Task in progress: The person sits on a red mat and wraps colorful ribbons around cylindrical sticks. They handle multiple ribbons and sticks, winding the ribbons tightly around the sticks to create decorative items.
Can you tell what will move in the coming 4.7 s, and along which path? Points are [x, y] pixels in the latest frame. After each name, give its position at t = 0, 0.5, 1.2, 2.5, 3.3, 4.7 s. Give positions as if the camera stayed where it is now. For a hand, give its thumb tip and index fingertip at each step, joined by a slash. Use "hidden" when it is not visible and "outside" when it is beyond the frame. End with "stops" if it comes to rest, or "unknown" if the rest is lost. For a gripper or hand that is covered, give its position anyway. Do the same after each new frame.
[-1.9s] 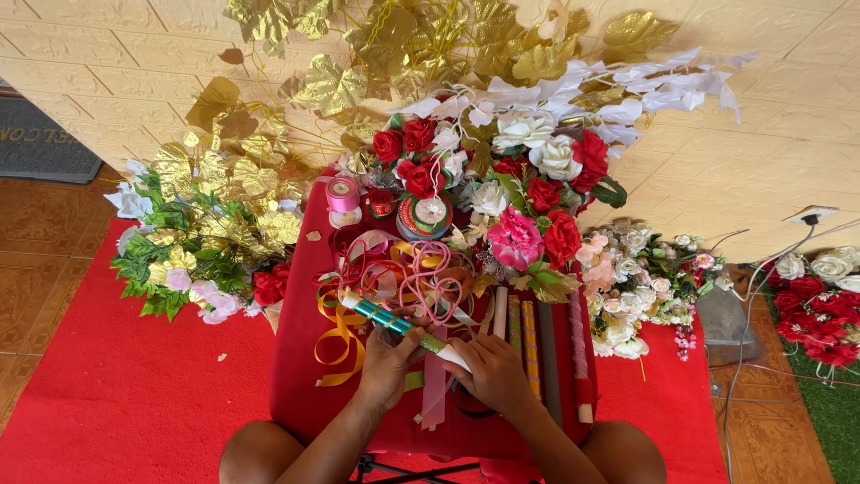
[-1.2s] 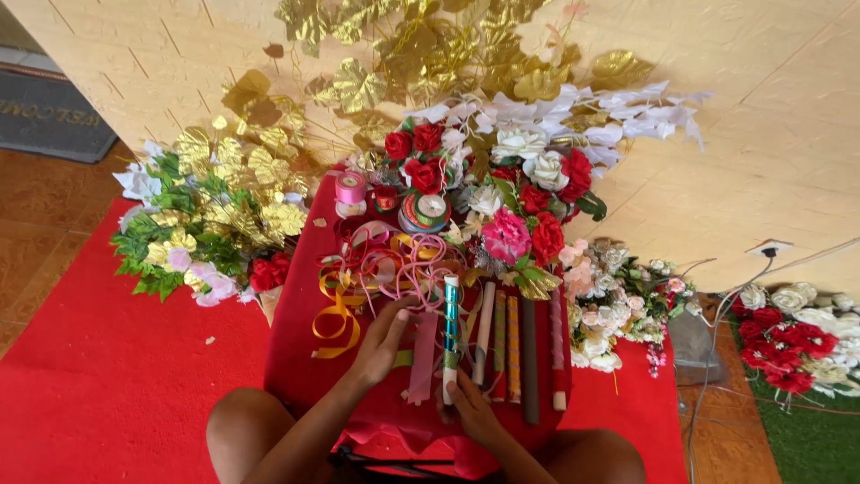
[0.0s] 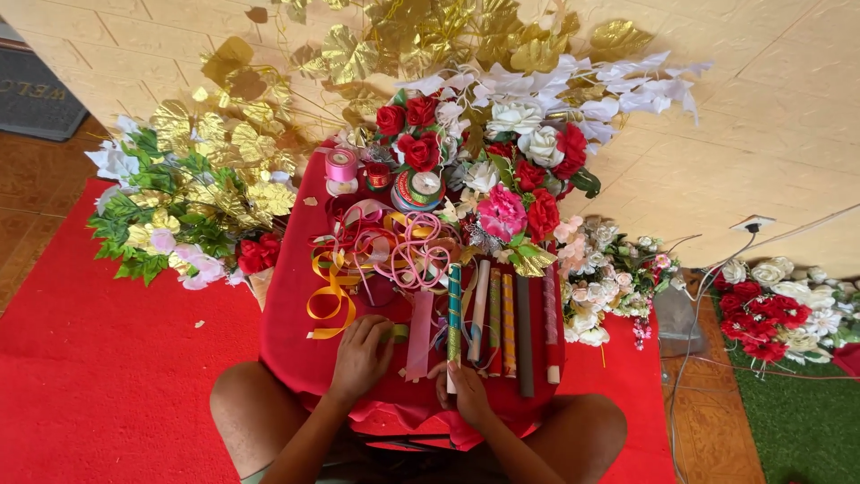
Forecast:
white stick wrapped in shiny teal ribbon: [454, 328] [450, 329] [406, 342] [399, 347] stops
olive green glitter ribbon: [398, 331] [384, 325] [401, 357] [402, 359] [405, 353] [407, 353]
left hand: [392, 337]/[391, 327] [361, 323]/[364, 318] [404, 349]/[410, 330] [410, 350]/[415, 344] stops
right hand: [450, 363]/[428, 381] [446, 365]/[426, 382] [423, 382]/[421, 384] [427, 377]/[421, 379] [424, 379]/[421, 372] [430, 372]/[420, 373]

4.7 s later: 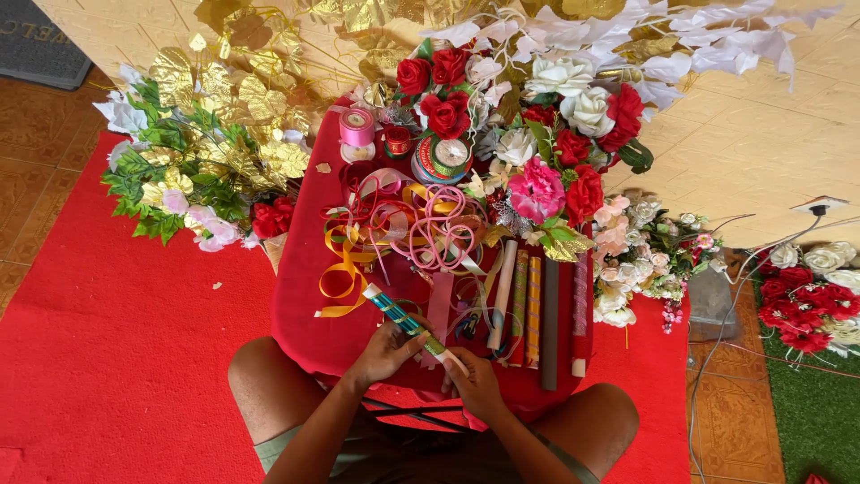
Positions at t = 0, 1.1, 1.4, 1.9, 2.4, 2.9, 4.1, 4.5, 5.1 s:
white stick wrapped in shiny teal ribbon: [415, 331] [453, 315] [452, 313] [444, 316] [449, 312] [457, 307] [455, 311] [452, 307] [409, 338]
olive green glitter ribbon: [423, 342] [407, 315] [407, 312] [402, 315] [401, 317] [404, 309] [405, 310] [368, 310] [367, 310]
left hand: [426, 336]/[433, 332] [408, 330]/[406, 327] [407, 333]/[409, 335] [411, 334]/[391, 329] [407, 350]/[416, 344] [409, 332]/[404, 319] [398, 329]/[395, 325] [361, 326]/[355, 296] [418, 348]/[426, 335]
right hand: [447, 360]/[436, 358] [469, 354]/[449, 357] [468, 354]/[448, 356] [460, 358]/[445, 357] [466, 354]/[450, 355] [472, 354]/[454, 352] [469, 353]/[455, 351] [467, 351]/[453, 349] [441, 369]/[435, 358]

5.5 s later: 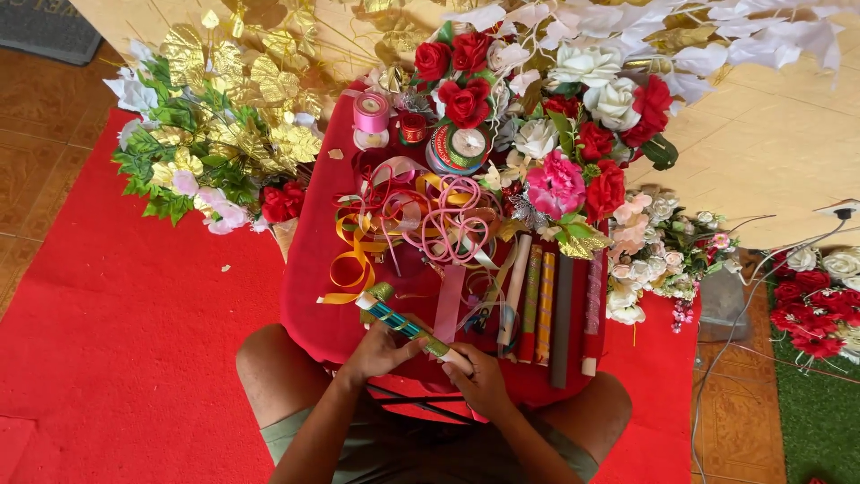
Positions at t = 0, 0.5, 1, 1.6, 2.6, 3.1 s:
white stick wrapped in shiny teal ribbon: [414, 333] [409, 332] [412, 325] [409, 328] [383, 315] [394, 316]
olive green glitter ribbon: [379, 296] [379, 296] [369, 309] [366, 307] [397, 328] [418, 329]
left hand: [429, 340]/[432, 336] [422, 337]/[426, 334] [430, 352]/[433, 323] [416, 330]/[424, 323] [386, 316]/[395, 304] [401, 324]/[413, 309]
right hand: [445, 365]/[441, 351] [447, 366]/[439, 346] [449, 368]/[437, 353] [448, 372]/[434, 353] [488, 306]/[480, 297] [432, 349]/[432, 319]

